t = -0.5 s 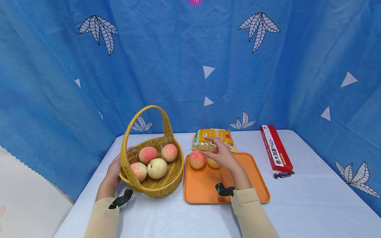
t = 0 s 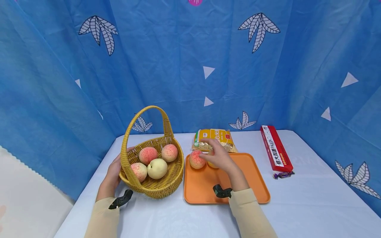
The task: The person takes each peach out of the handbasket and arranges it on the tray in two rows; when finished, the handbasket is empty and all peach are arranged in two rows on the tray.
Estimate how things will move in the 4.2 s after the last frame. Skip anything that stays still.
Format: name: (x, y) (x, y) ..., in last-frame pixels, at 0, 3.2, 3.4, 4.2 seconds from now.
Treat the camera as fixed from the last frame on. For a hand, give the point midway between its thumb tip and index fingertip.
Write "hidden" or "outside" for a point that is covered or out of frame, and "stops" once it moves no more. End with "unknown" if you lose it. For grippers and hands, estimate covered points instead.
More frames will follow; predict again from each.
right hand: (199, 149) (166, 164) (165, 165) (160, 168)

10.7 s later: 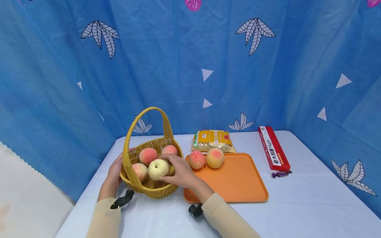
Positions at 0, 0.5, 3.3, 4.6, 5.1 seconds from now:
pale yellow and pink peach: (158, 169) (160, 170) (169, 164) (180, 157) (183, 156)
right hand: (158, 169) (159, 170) (168, 163) (178, 156) (181, 153)

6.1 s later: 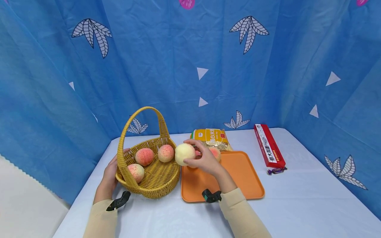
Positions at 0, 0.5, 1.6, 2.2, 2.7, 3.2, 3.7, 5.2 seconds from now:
pale yellow and pink peach: (185, 154) (190, 152) (197, 149) (201, 148) (204, 148) (211, 145) (216, 143) (226, 145)
right hand: (183, 152) (187, 149) (193, 145) (196, 145) (200, 144) (207, 140) (214, 138) (224, 139)

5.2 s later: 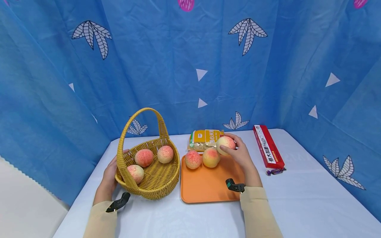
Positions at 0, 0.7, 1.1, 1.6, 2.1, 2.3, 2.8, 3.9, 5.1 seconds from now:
pale yellow and pink peach: (226, 145) (228, 148) (229, 150) (229, 152) (229, 153) stops
right hand: (223, 140) (226, 143) (227, 145) (226, 147) (226, 149) (226, 150) (225, 150) (224, 150) (223, 146)

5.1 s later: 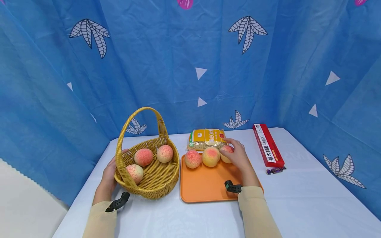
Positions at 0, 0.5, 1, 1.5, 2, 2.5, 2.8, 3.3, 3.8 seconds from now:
right hand: (222, 145) (219, 144) (216, 144) (215, 144) (213, 144) (211, 144) (209, 145) (207, 146) (204, 147)

